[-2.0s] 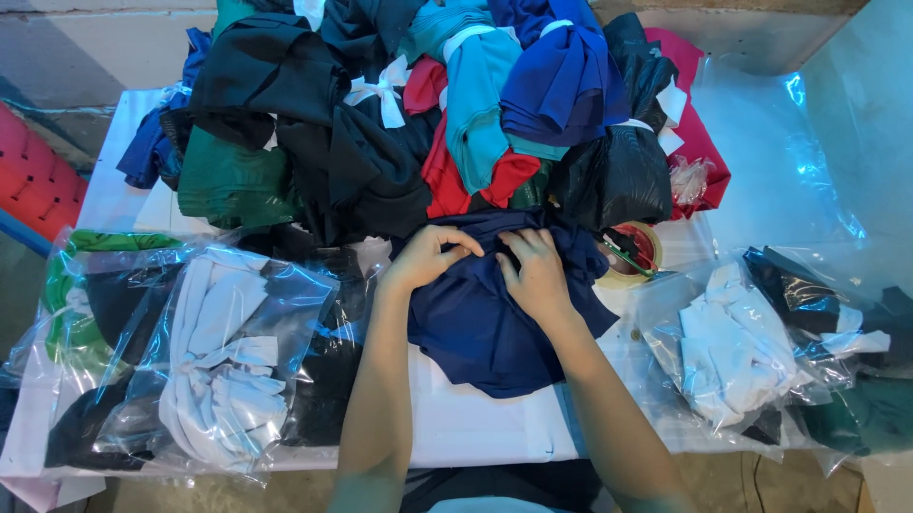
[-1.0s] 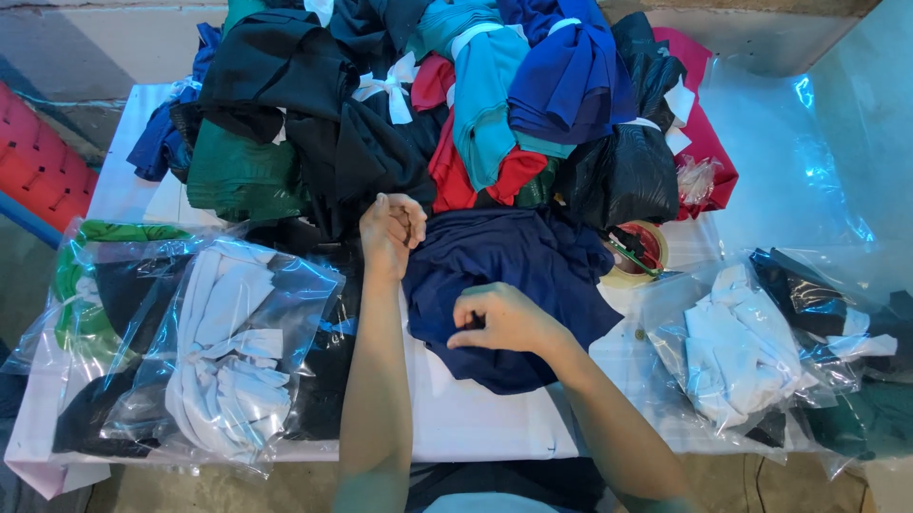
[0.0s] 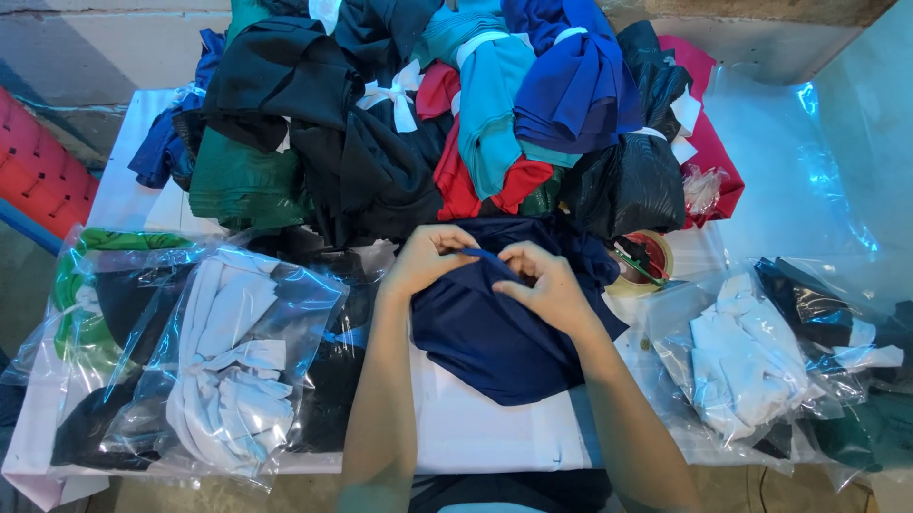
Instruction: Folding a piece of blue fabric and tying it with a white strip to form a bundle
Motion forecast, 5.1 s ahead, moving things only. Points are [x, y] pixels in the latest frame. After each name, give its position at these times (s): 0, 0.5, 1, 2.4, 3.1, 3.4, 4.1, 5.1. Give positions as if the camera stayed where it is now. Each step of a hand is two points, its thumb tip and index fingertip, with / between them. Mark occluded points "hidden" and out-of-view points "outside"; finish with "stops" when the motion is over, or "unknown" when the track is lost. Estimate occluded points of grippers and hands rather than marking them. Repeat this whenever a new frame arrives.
left hand: [479, 255]/[483, 247] [473, 233]/[479, 220] [468, 242]/[481, 247] [466, 263]/[476, 249] [467, 266]/[476, 251] [477, 267]/[481, 272] [478, 309]/[487, 304] [479, 285]/[476, 298]
right hand: [498, 286]/[498, 259] [535, 250]/[546, 239] [502, 260]/[507, 256] [455, 382]/[478, 356] [463, 381]/[461, 376] [473, 337]/[466, 344] [500, 294]/[497, 312] [488, 315]/[502, 309]

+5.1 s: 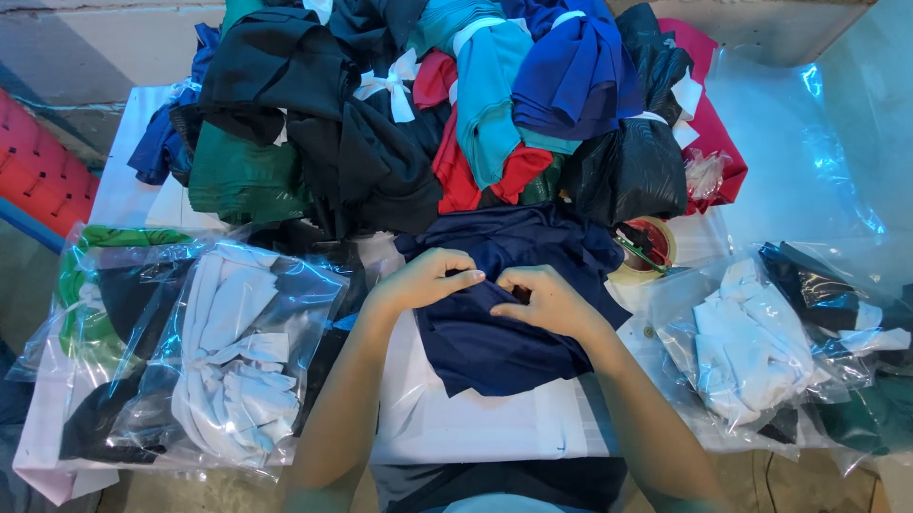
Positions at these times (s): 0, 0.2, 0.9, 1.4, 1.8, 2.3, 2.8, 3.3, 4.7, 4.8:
left hand: [482, 276]/[479, 289] [479, 290]/[479, 274] [478, 276]/[489, 257] [474, 242]/[480, 238] [488, 285]/[491, 281] [475, 237]/[477, 231] [479, 329]/[484, 325] [490, 286]/[492, 287] [487, 262]/[495, 254] [489, 261]/[497, 254]
right hand: [491, 305]/[505, 299] [501, 295]/[524, 304] [514, 269]/[508, 253] [480, 337]/[479, 336] [503, 282]/[494, 281] [538, 244]/[541, 229] [519, 259]/[521, 251] [494, 287]/[500, 294] [467, 358]/[472, 355] [467, 381]/[475, 357]

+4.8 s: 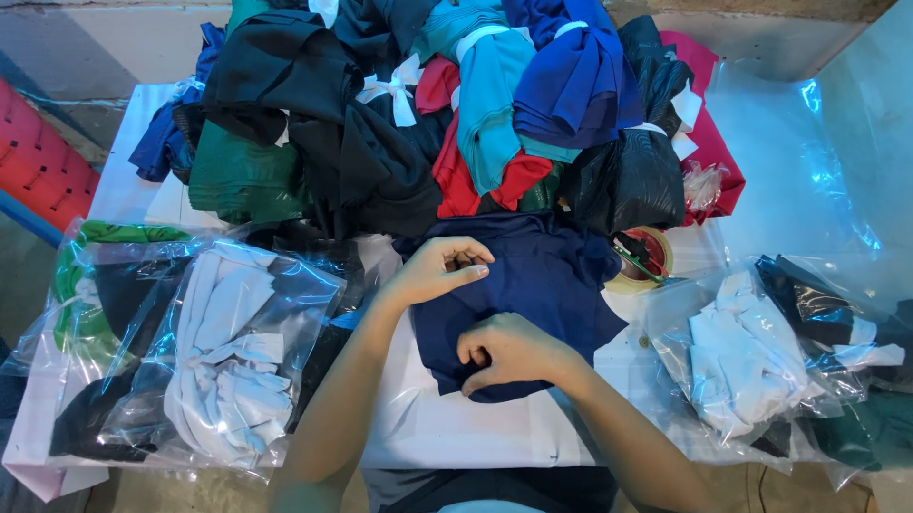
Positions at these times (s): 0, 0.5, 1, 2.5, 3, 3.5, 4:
navy blue fabric stack: [511, 305] [516, 282] [515, 281] [507, 305] stops
left hand: [487, 267]/[495, 260] [484, 302]/[481, 290] [475, 263]/[481, 241] [472, 259]/[478, 251] [472, 266]/[472, 264] [478, 271]/[478, 267] [474, 266]/[474, 275]
right hand: [462, 387]/[470, 363] [517, 273]/[506, 282] [542, 246]/[537, 247] [475, 365]/[454, 366] [531, 261]/[531, 257] [528, 266]/[527, 264] [509, 282]/[508, 276]

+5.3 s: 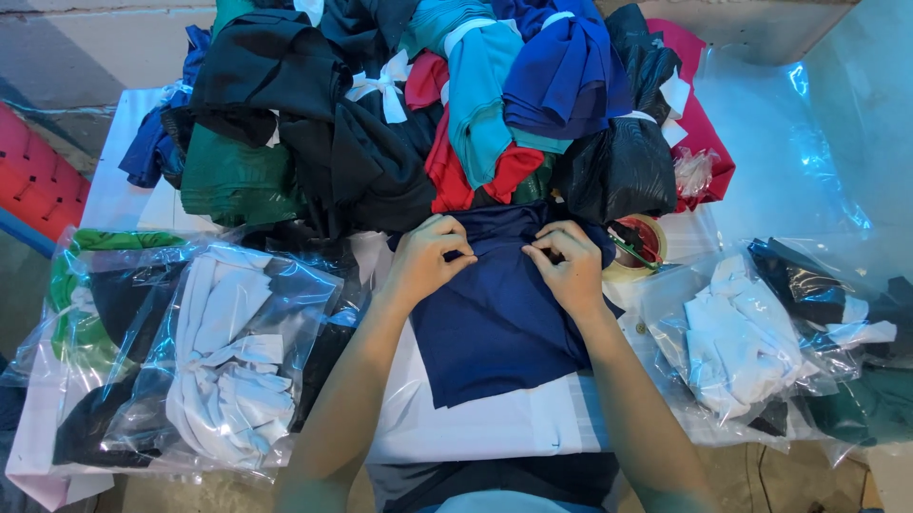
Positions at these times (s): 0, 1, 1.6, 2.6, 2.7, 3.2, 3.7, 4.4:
left hand: [472, 254]/[469, 254] [476, 252]/[474, 248] [484, 259]/[486, 263] [470, 248]/[456, 251] [468, 244]/[457, 237] [467, 239]/[478, 235] [445, 244]/[462, 242] [472, 242]/[475, 226]
right hand: [529, 240]/[533, 240] [512, 249]/[505, 248] [512, 261]/[507, 255] [536, 243]/[533, 227] [539, 242]/[541, 222] [538, 237]/[528, 222] [543, 261]/[516, 256] [514, 260]/[507, 248]

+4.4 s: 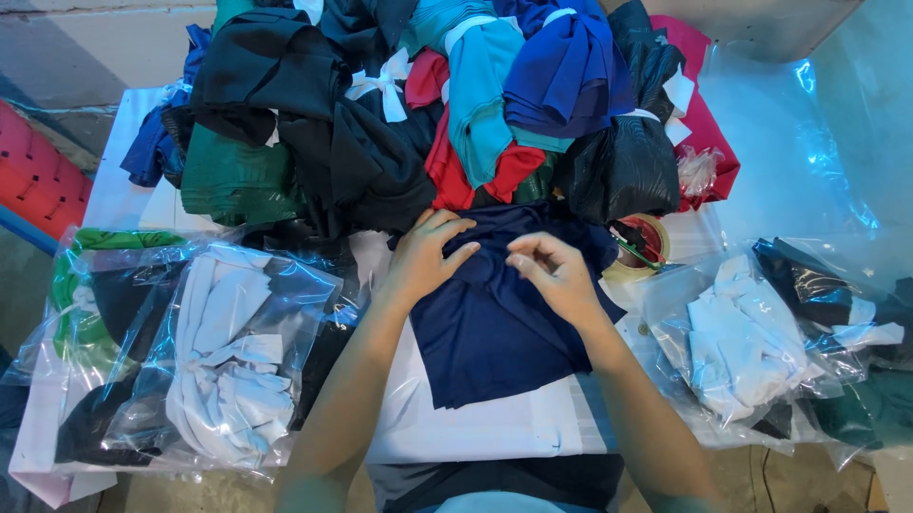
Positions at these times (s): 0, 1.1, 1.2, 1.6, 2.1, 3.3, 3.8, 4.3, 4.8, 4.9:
left hand: [472, 241]/[475, 225] [463, 233]/[462, 235] [470, 235]/[467, 234] [460, 227]/[466, 226] [445, 232]/[470, 221] [466, 243]/[480, 229] [463, 239]/[477, 219] [451, 222]/[469, 205] [444, 242]/[465, 225] [454, 250]/[478, 249]
right hand: [515, 259]/[507, 247] [531, 231]/[530, 231] [535, 227]/[533, 228] [541, 230]/[542, 231] [530, 253]/[530, 242] [429, 369]/[436, 364] [507, 271]/[515, 243] [539, 247]/[546, 240] [527, 285]/[511, 294] [521, 322]/[501, 326]

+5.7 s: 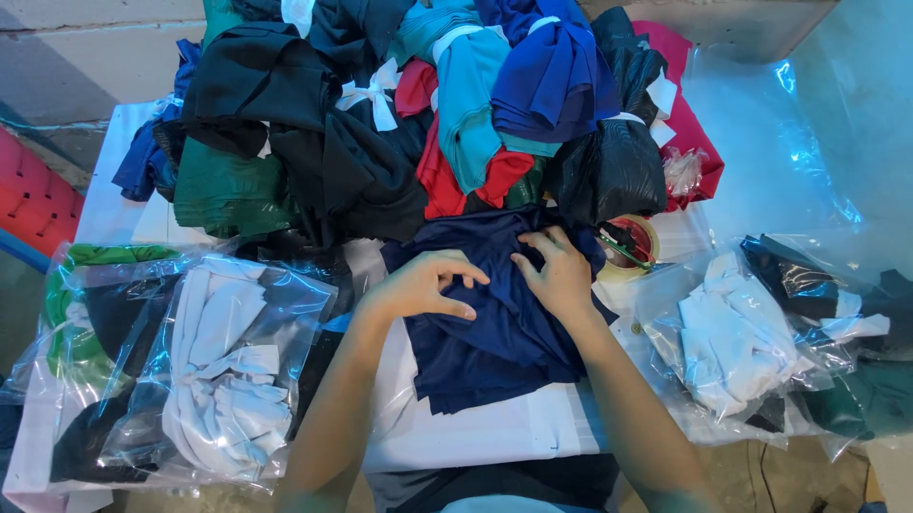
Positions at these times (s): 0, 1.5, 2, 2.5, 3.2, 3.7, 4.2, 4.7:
left hand: [480, 313]/[491, 283] [462, 229]/[462, 245] [459, 226]/[461, 244] [454, 309]/[444, 324] [481, 264]/[484, 222] [478, 245]/[475, 263] [457, 231]/[460, 260] [450, 232]/[468, 270]
right hand: [518, 253]/[522, 236] [517, 247]/[511, 246] [505, 257]/[489, 259] [493, 309]/[475, 319] [507, 255]/[511, 258] [517, 247]/[528, 258] [519, 246]/[519, 256] [463, 342]/[466, 342]

